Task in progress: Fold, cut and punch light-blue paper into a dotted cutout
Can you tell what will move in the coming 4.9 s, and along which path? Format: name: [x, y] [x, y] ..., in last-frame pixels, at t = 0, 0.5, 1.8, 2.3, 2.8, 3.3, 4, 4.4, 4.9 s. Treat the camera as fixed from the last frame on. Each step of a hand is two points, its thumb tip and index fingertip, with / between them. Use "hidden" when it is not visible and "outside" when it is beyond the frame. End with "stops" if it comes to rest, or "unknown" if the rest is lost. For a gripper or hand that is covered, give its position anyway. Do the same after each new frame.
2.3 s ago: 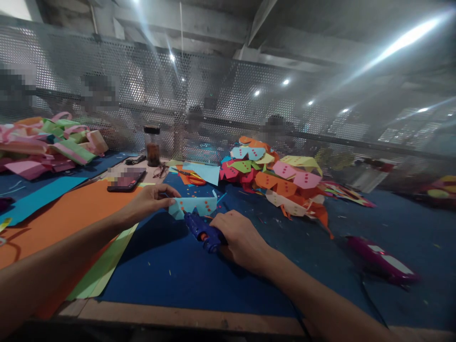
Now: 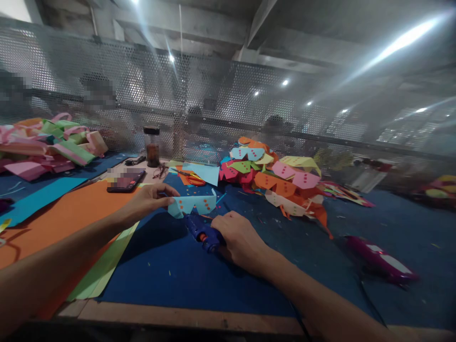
light-blue paper cutout with orange dots: [193, 203] [193, 203] [188, 195] [178, 181] [174, 177] [176, 179] [176, 179] [176, 179] [179, 183]
blue hot glue gun: [204, 233] [204, 233] [208, 226] [215, 212] [213, 206] stops
left hand: [178, 199]/[178, 196] [178, 199]/[178, 196] [175, 194]/[174, 190] [166, 184]/[164, 181] [162, 182]/[160, 179] [163, 183]/[161, 180] [164, 184]/[162, 180] [164, 183]/[161, 180] [166, 185]/[165, 182]
right hand: [213, 241]/[211, 235] [213, 241]/[212, 235] [214, 236]/[213, 233] [209, 222]/[218, 229] [207, 214]/[219, 223] [208, 217]/[214, 221] [207, 217]/[213, 220] [207, 216]/[213, 220] [205, 218]/[212, 225]

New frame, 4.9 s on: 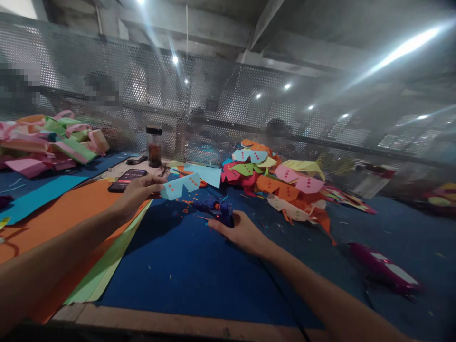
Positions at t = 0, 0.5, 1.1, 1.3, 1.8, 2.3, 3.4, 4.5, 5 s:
light-blue paper cutout with orange dots: [181, 184] [189, 195] [191, 198] [191, 199] [192, 201] [192, 202] [192, 203] [187, 195] [185, 189]
blue hot glue gun: [217, 211] [212, 218] [206, 229] [206, 230] [204, 233] [203, 232] [203, 233] [204, 233] [219, 227]
left hand: [169, 187]/[167, 183] [175, 193]/[175, 190] [176, 195]/[176, 192] [177, 195]/[176, 192] [176, 196]/[176, 193] [177, 197]/[177, 194] [178, 197]/[178, 194] [174, 192]/[173, 189] [171, 190]/[171, 187]
right hand: [207, 221]/[213, 228] [205, 229]/[217, 235] [216, 238]/[208, 231] [214, 238]/[209, 233] [212, 237]/[209, 234] [212, 237]/[210, 234] [213, 239]/[209, 234] [212, 235]/[210, 233] [228, 236]/[220, 226]

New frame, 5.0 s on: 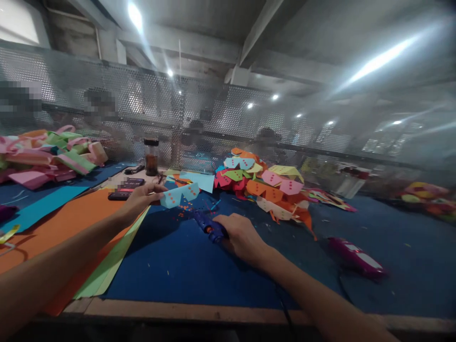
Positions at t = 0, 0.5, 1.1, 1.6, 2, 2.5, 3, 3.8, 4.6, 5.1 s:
light-blue paper cutout with orange dots: [180, 194] [182, 197] [186, 201] [190, 208] [190, 211] stops
blue hot glue gun: [210, 226] [264, 240] [269, 242] stops
left hand: [168, 195]/[167, 193] [170, 198]/[169, 194] [173, 201]/[172, 197] [175, 205]/[175, 202] [175, 206]/[176, 204] [175, 207]/[176, 205] [174, 205]/[174, 202] stops
right hand: [220, 235]/[213, 227] [267, 247]/[265, 236] [269, 249]/[269, 239] [242, 218]/[237, 208] [216, 199]/[206, 202] [214, 205]/[207, 207] [213, 203]/[205, 205] [213, 207]/[209, 207] stops

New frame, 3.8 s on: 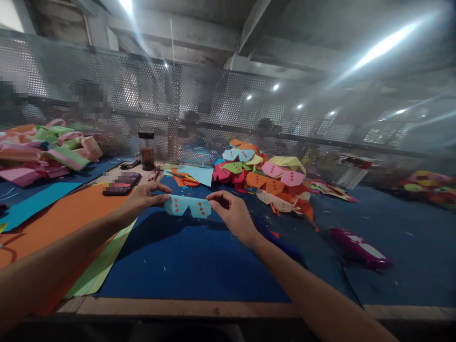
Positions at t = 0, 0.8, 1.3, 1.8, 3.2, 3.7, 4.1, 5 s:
left hand: [172, 196]/[171, 193] [172, 197]/[170, 193] [172, 197]/[170, 193] [173, 198]/[170, 200] [177, 203]/[183, 200] [174, 201]/[178, 204] [173, 195]/[180, 197] [196, 207]/[195, 210]
right hand: [211, 201]/[207, 201] [209, 202]/[205, 202] [210, 202]/[205, 202] [212, 200]/[206, 201] [205, 206]/[199, 207] [204, 206]/[202, 205] stops

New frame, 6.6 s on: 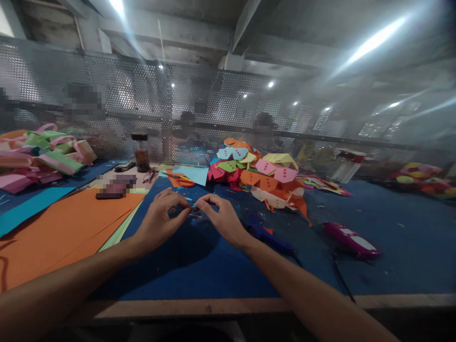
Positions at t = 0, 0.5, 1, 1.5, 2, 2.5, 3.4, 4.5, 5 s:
right hand: [197, 200]/[195, 208] [196, 205]/[195, 206] [193, 209]/[191, 206] [193, 209]/[194, 207] [195, 209]/[196, 210] [196, 209]/[196, 212] [195, 206]/[195, 211] stops

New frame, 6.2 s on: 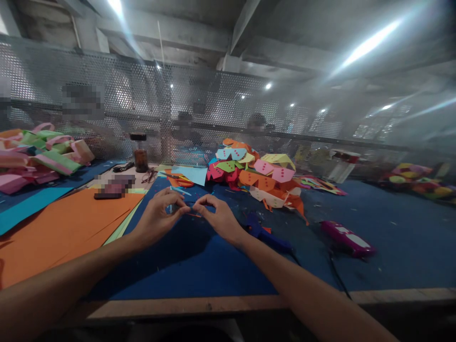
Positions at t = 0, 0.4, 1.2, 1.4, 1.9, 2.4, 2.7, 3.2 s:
light-blue paper cutout with orange dots: [177, 204] [175, 209] [186, 195] [190, 191] [192, 191] [192, 195] [192, 200] [196, 206]
left hand: [189, 206]/[186, 211] [187, 202]/[188, 208] [172, 187]/[178, 191] [174, 194]/[181, 193] [179, 197]/[182, 191] [178, 197]/[178, 193] [178, 197]/[178, 193] [182, 200]/[181, 198]
right hand: [193, 204]/[195, 209] [196, 202]/[197, 206] [211, 184]/[210, 189] [216, 180]/[214, 185] [217, 180]/[214, 186] [216, 183]/[214, 188] [215, 184]/[212, 193] [205, 194]/[203, 194]

